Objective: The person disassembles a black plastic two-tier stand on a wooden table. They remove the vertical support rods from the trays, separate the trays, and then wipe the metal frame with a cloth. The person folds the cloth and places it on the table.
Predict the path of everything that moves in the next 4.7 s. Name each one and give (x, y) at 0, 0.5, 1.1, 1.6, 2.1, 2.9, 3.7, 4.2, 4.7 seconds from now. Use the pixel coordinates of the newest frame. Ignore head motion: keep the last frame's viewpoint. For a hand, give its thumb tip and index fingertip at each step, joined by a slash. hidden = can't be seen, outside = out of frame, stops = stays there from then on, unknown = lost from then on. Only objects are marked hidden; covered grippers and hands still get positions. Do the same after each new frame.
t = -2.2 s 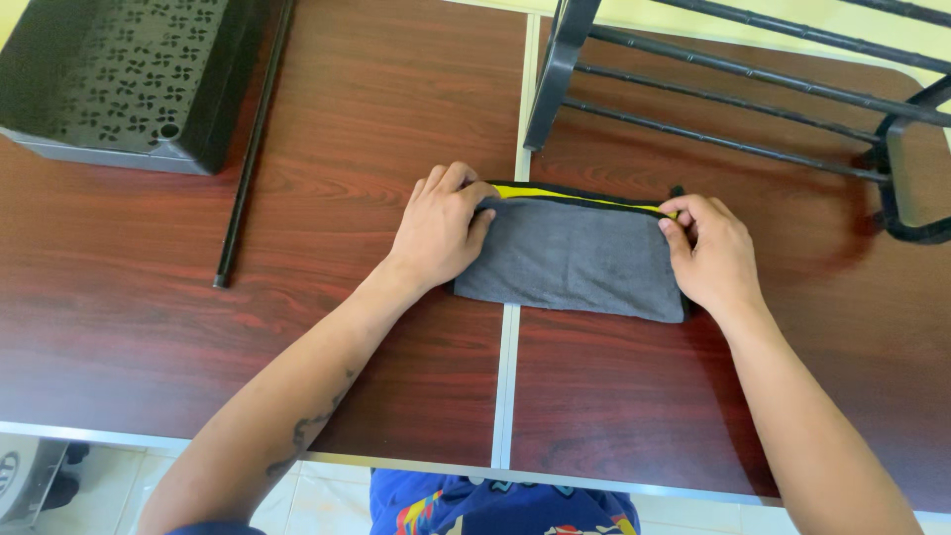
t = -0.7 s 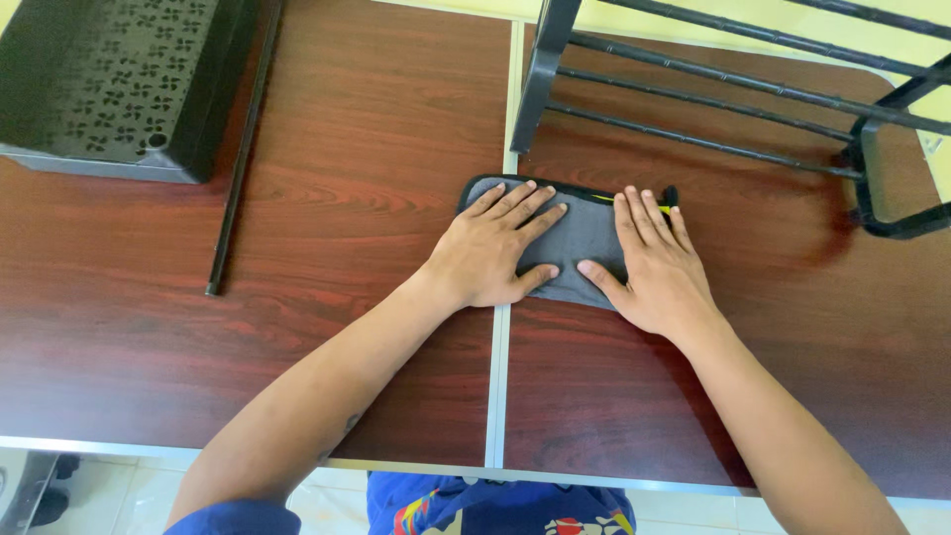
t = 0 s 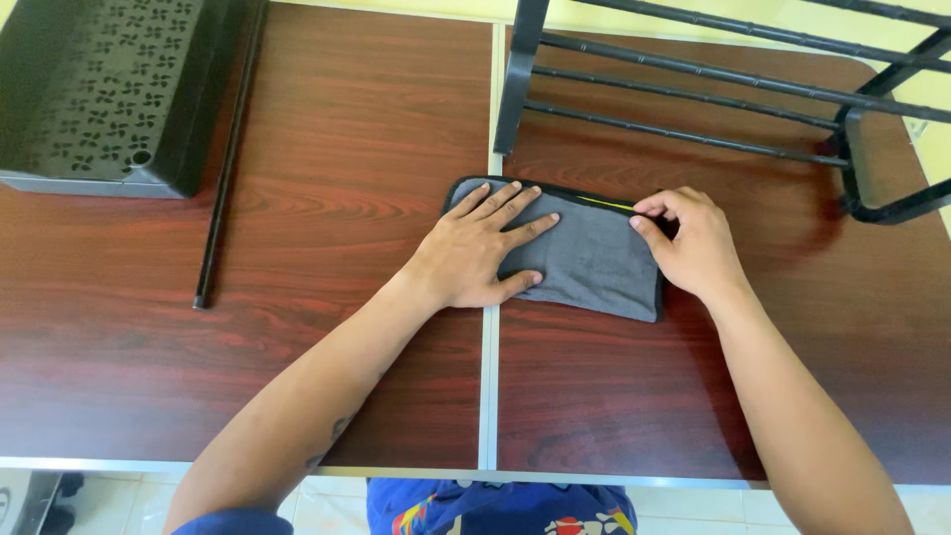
gray cloth with black trim: (565, 248) (569, 250) (557, 249) (551, 242) (548, 277) (583, 271) (574, 243) stops
left hand: (541, 280)/(553, 214) (533, 293)/(543, 208) (556, 298)/(566, 213) (504, 242)/(496, 152) (552, 387)/(588, 291) (575, 307)/(573, 306) (530, 232)/(515, 193) (527, 216)/(533, 194) (510, 232)/(537, 215)
right hand: (636, 221)/(640, 210) (642, 209)/(648, 205) (573, 273)/(582, 207) (613, 343)/(611, 222) (627, 320)/(640, 286) (652, 273)/(620, 262) (616, 251)/(619, 222) (628, 216)/(638, 221) (625, 230)/(619, 213)

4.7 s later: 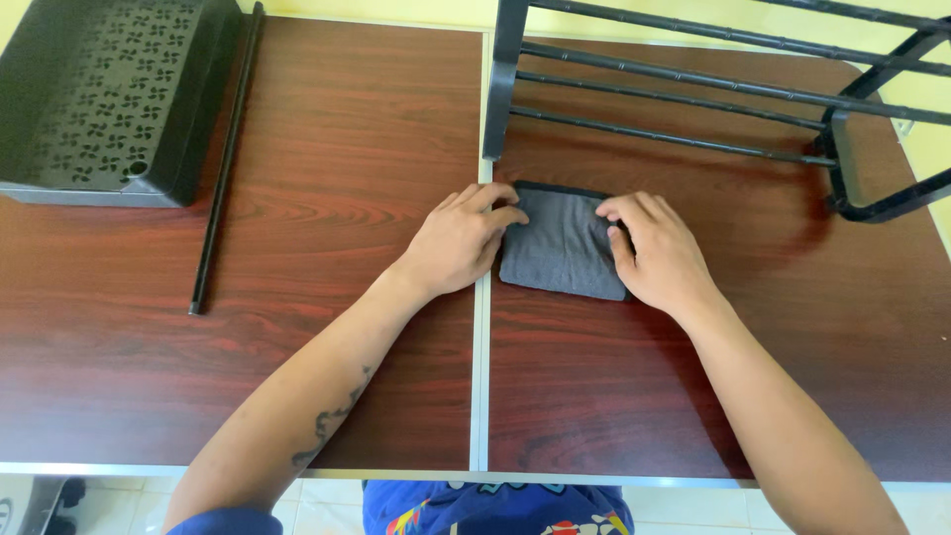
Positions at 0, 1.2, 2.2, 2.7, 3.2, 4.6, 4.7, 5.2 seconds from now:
gray cloth with black trim: (565, 242) (562, 245) (559, 253) (567, 253) (589, 182) (543, 154) stops
left hand: (496, 235)/(522, 217) (524, 270)/(520, 263) (523, 243)/(521, 209) (542, 256)/(553, 224) (519, 154)/(457, 108) (491, 150)/(500, 107) stops
right hand: (611, 230)/(604, 213) (597, 274)/(598, 269) (595, 238)/(605, 228) (559, 279)/(564, 223) (563, 168)/(567, 150) (542, 137)/(524, 114) stops

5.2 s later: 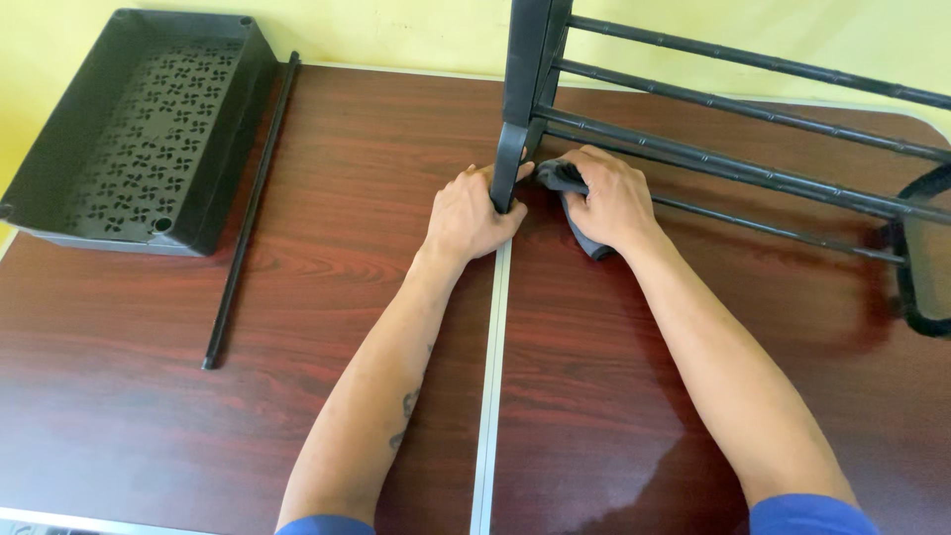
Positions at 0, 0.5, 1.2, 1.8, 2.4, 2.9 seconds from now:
gray cloth with black trim: (569, 207) (569, 219) (572, 213) (720, 287) outside outside
left hand: (519, 206)/(530, 164) (515, 207)/(529, 160) (531, 230)/(519, 166) (570, 228)/(516, 198) (853, 264)/(863, 237) (901, 248)/(895, 226)
right hand: (572, 191)/(561, 169) (568, 200)/(557, 174) (571, 188)/(559, 159) (719, 263)/(711, 229) outside outside

